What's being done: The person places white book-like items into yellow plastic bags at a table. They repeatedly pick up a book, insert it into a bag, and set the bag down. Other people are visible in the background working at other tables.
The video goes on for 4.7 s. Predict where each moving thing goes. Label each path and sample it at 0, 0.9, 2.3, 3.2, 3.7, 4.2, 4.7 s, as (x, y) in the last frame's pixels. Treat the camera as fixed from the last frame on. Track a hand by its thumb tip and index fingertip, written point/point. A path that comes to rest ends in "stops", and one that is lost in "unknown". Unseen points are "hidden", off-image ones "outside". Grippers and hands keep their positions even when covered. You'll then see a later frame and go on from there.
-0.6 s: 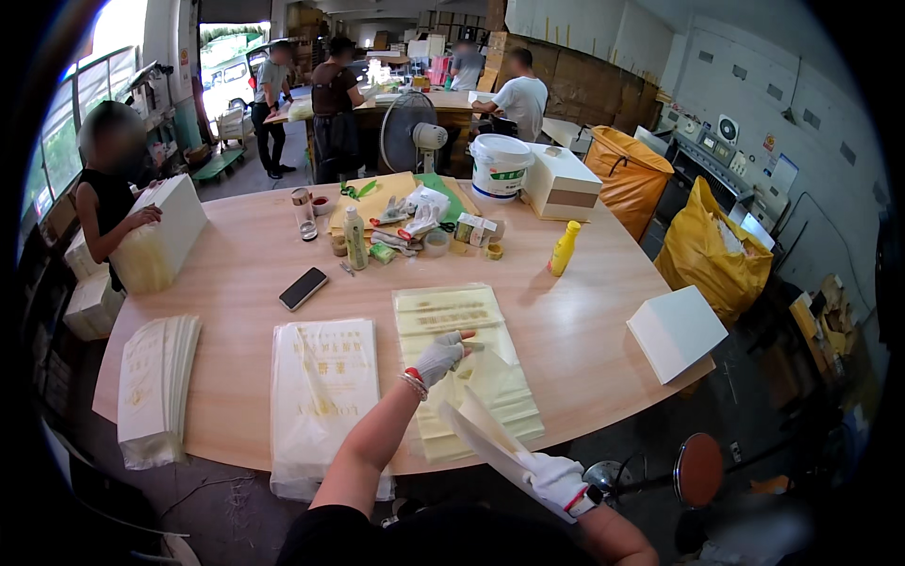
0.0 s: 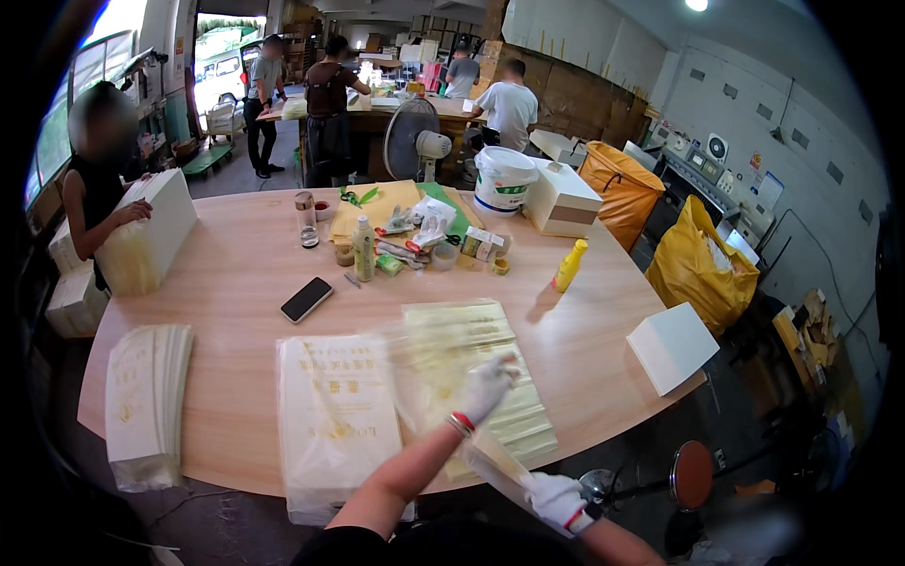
white book with gold lettering: (498, 467) (471, 419) (433, 421) (342, 413) (144, 380) (137, 389) (137, 389)
translucent yellow plastic bag: (431, 371) (467, 367) (436, 430) (338, 423) (143, 391) (137, 397) (137, 397)
small stack of bagged white books: (339, 420) (339, 420) (339, 420) (317, 424) (141, 390) stops
left hand: (518, 386)/(521, 369) (510, 437)/(516, 415) (403, 512)/(406, 515) (295, 462)/(280, 454) (111, 421)/(105, 421) (117, 425)/(108, 412) (399, 493)/(405, 484)
right hand: (529, 488)/(525, 477) (514, 426)/(532, 406) (492, 469)/(487, 465) (365, 452)/(364, 442) (175, 421)/(184, 418) (212, 446)/(220, 451) (545, 434)/(561, 427)

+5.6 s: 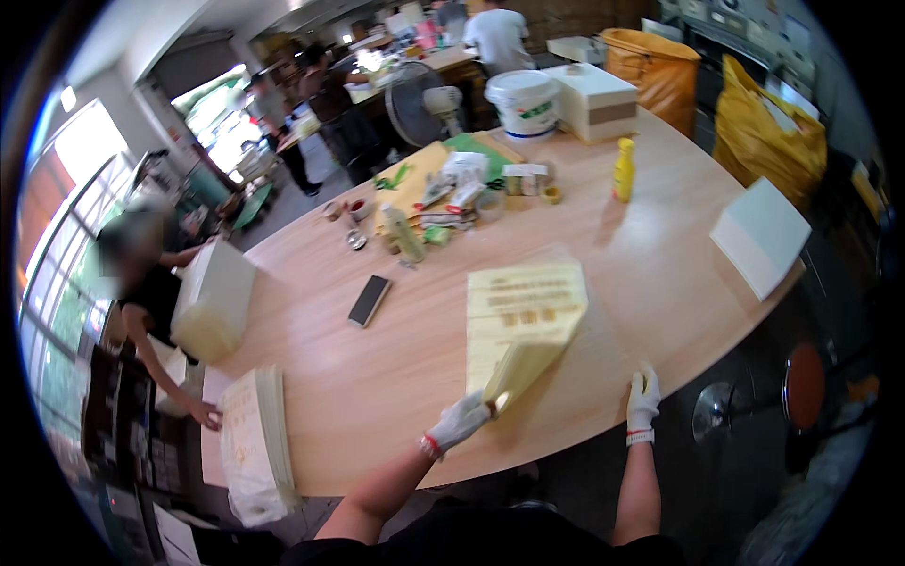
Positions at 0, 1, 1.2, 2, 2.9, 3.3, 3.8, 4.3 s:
fanned stack of bagged white books: (273, 446) (273, 446) (273, 446) (273, 446) (292, 441) (285, 445) (253, 451) (239, 463)
bunch of empty yellow plastic bags: (520, 328) (293, 498) (307, 504) outside (233, 551) (257, 475) (241, 485) (229, 485)
left hand: (489, 411)/(491, 409) (250, 480)/(261, 477) (255, 500)/(273, 494) outside (229, 542)/(234, 542) (254, 458)/(267, 464) (244, 482)/(250, 482) (224, 488)/(235, 488)
right hand: (635, 377)/(641, 367) (312, 454)/(314, 427) (259, 472)/(263, 452) (274, 508)/(275, 508) (300, 441)/(309, 420) (291, 429)/(310, 415) (254, 449)/(270, 433) (241, 460)/(258, 446)

